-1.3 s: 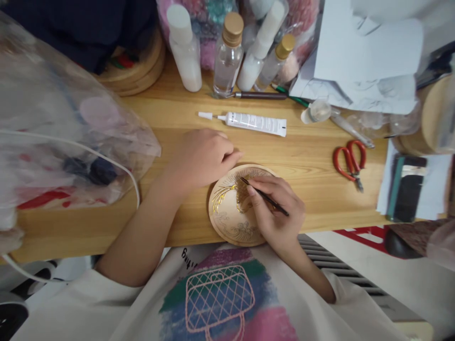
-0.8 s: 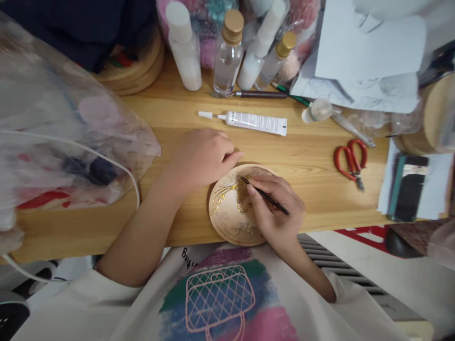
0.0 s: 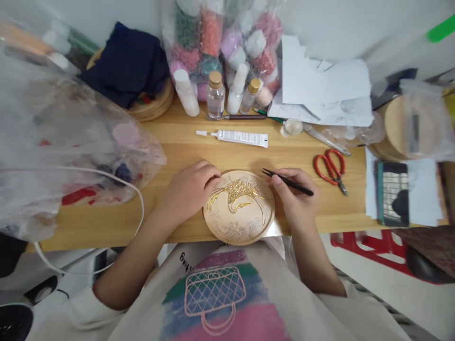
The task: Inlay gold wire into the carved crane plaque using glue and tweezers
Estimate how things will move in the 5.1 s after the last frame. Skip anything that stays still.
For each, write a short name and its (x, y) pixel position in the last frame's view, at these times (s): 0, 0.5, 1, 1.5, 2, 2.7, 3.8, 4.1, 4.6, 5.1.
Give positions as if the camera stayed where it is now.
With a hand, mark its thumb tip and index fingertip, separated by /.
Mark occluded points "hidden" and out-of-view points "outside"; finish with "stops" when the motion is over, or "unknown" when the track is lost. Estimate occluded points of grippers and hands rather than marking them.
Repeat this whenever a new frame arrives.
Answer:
left hand: (218, 177)/(219, 181) (250, 166)/(249, 171) stops
right hand: (272, 176)/(274, 174) (270, 182)/(271, 176) (267, 184)/(265, 179) stops

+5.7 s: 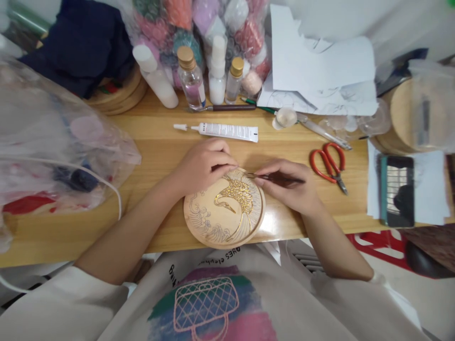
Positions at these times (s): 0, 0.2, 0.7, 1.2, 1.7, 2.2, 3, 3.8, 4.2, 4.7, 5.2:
black tweezers: (277, 177) (286, 174) (290, 167) (285, 183) (269, 184) stops
left hand: (237, 165)/(239, 169) (236, 166)/(237, 169) (232, 165)/(231, 166) (239, 208)/(238, 184) (239, 210)/(240, 184) (238, 209)/(238, 186) (235, 208)/(240, 186) (236, 207)/(239, 186) (236, 205)/(238, 185) stops
right hand: (254, 181)/(256, 177) (261, 175)/(264, 171) (265, 168)/(269, 162) (261, 181)/(265, 173) (250, 184)/(249, 180) stops

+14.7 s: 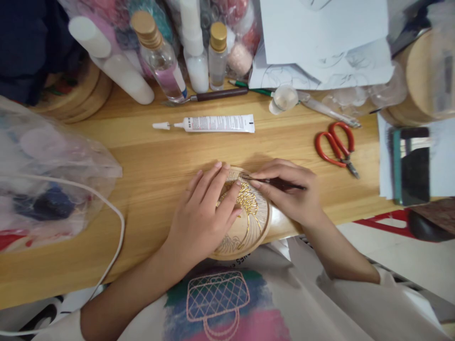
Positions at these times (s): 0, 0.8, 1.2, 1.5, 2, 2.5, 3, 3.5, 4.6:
round wooden crane plaque: (227, 213) (227, 213) (227, 213) (227, 213) (227, 212) (219, 202) (217, 189) stops
black tweezers: (274, 183) (275, 183) (287, 174) (288, 174) (291, 173) (305, 169) (309, 167) (312, 165) (302, 169)
left hand: (235, 204)/(239, 185) (235, 204)/(238, 184) (235, 203)/(240, 185) (232, 203)/(233, 188) (204, 177)/(204, 175) (195, 161)/(198, 165) (192, 149)/(194, 154) (177, 138)/(182, 139) (198, 133)/(200, 115)
right hand: (251, 184)/(250, 181) (251, 184)/(250, 180) (261, 177)/(264, 173) (261, 177)/(265, 171) (267, 176)/(271, 174) (286, 170)/(285, 166) (289, 168)/(289, 164) (292, 167)/(289, 162) (311, 172)/(284, 158)

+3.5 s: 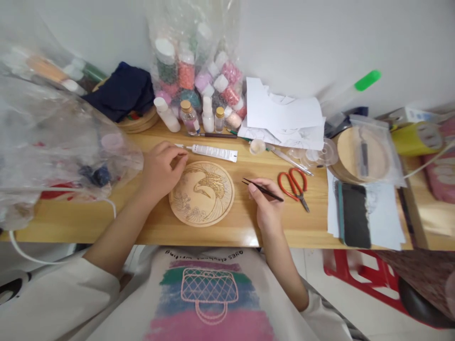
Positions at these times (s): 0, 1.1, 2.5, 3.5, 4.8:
black tweezers: (263, 189) (266, 195) (254, 198) (267, 202) (241, 207)
left hand: (185, 156)/(189, 157) (200, 156)/(205, 145) (212, 215)/(218, 206) (216, 220)/(216, 198) (215, 219)/(216, 197)
right hand: (249, 187)/(250, 185) (271, 199)/(255, 185) (274, 197)/(270, 193) (268, 194)/(259, 190) (229, 207)/(225, 194)

